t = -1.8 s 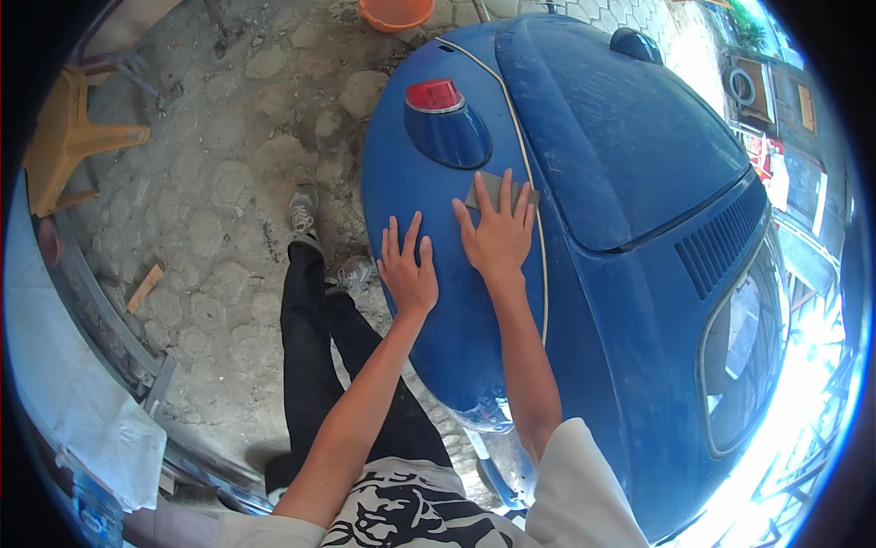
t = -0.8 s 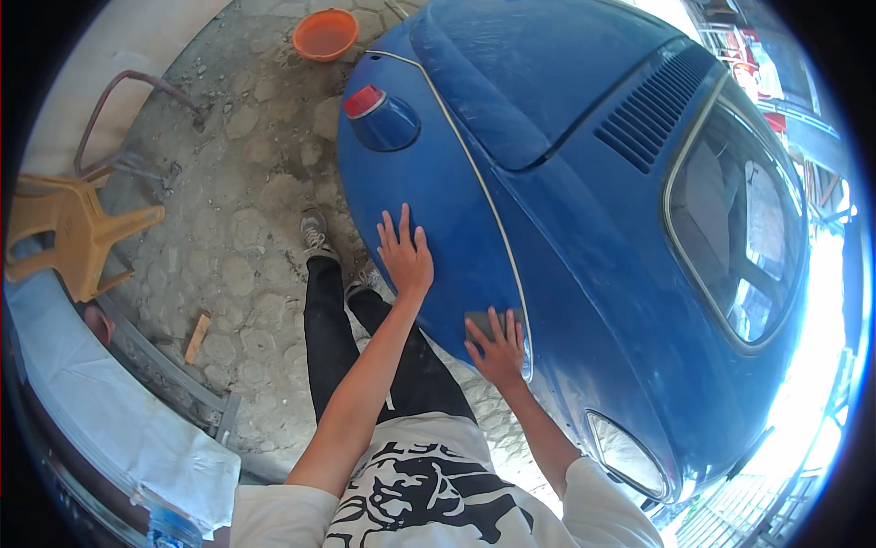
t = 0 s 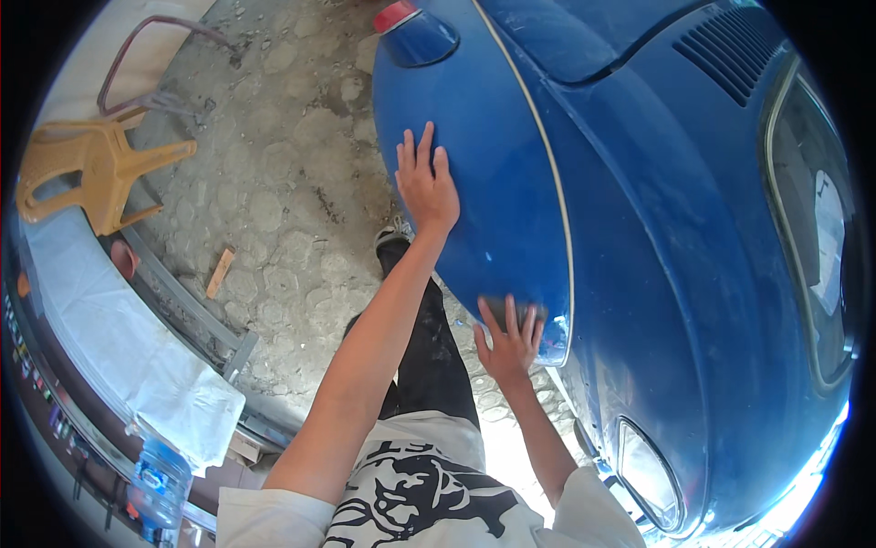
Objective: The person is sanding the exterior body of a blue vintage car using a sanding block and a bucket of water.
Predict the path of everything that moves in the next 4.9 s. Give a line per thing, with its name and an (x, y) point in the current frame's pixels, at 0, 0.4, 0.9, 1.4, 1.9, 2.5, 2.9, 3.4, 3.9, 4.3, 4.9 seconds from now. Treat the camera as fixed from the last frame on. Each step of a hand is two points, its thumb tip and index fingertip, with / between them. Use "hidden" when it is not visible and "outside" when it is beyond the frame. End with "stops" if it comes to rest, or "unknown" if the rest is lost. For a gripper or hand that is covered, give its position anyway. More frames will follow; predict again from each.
grey square sanding pad: (513, 315) (535, 294) (501, 184) (492, 200) (492, 180) (524, 220) (511, 237) (505, 227) (495, 207) (484, 178) (465, 158)
left hand: (438, 148)/(428, 124) (383, 232)/(390, 223) (382, 417)/(382, 418) (421, 347)/(426, 339) (406, 365)/(409, 363) (370, 356)/(372, 349) (390, 376)/(394, 373) (252, 285)/(264, 277) (316, 336)/(323, 337) (286, 213)/(293, 214) (301, 250)/(303, 251)
right hand: (483, 325)/(481, 302) (508, 300)/(501, 281) (482, 200)/(468, 176) (481, 224)/(463, 205) (479, 199)/(461, 176) (502, 236)/(490, 212) (491, 253)/(476, 232) (486, 246)/(470, 219) (477, 228)/(465, 198) (463, 189)/(451, 160) (446, 171)/(436, 143)

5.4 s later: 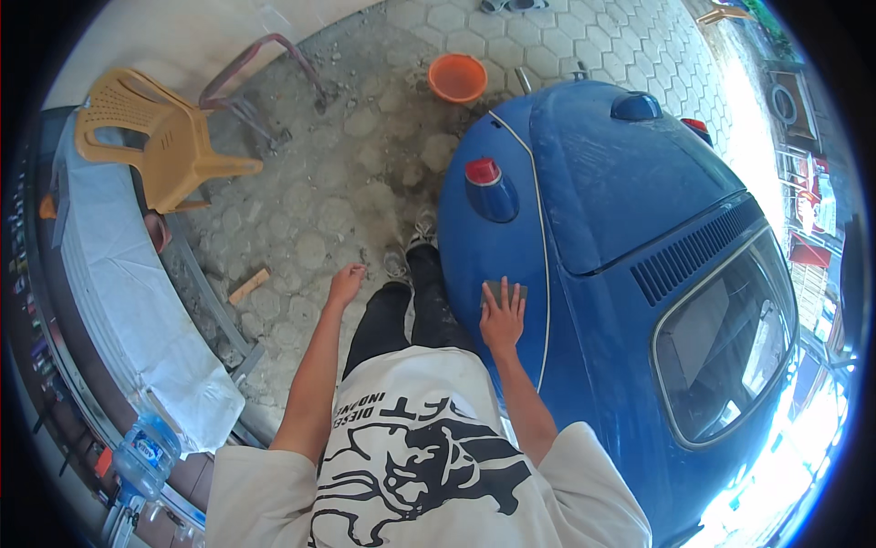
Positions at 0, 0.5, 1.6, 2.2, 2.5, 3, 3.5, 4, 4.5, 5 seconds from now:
grey square sanding pad: (505, 296) (518, 309) (508, 335) (553, 376) (539, 371) (518, 424) (645, 491) (643, 471) (628, 476) (631, 474)
left hand: (361, 269)/(362, 268) (344, 281)/(342, 283) (368, 186)/(370, 188) (360, 177)/(362, 176) (398, 166)/(402, 166) (429, 200)/(428, 202) (581, 333)/(582, 333) (658, 409)/(671, 417) (641, 406)/(656, 418) (646, 406)/(660, 416)
right hand: (489, 302)/(490, 281) (500, 310)/(506, 289) (493, 334)/(505, 317) (565, 393)/(578, 390) (544, 398)/(558, 369) (518, 436)/(516, 427) (651, 476)/(656, 490) (654, 452)/(658, 468) (634, 454)/(641, 471) (625, 465)/(633, 474)

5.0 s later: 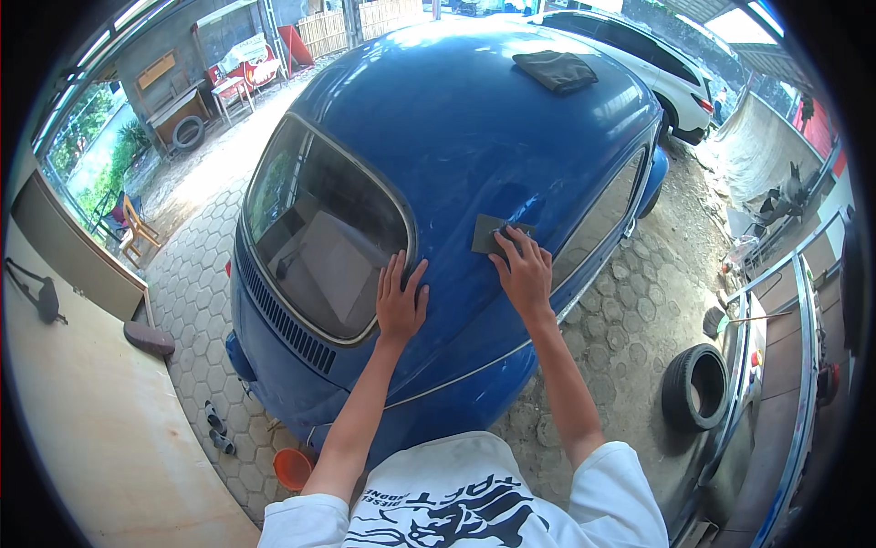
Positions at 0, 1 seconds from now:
grey square sanding pad: (502, 237) (368, 469)
left hand: (423, 285)/(424, 261) (372, 483)/(370, 479)
right hand: (496, 254)/(501, 235) (381, 474)/(390, 470)

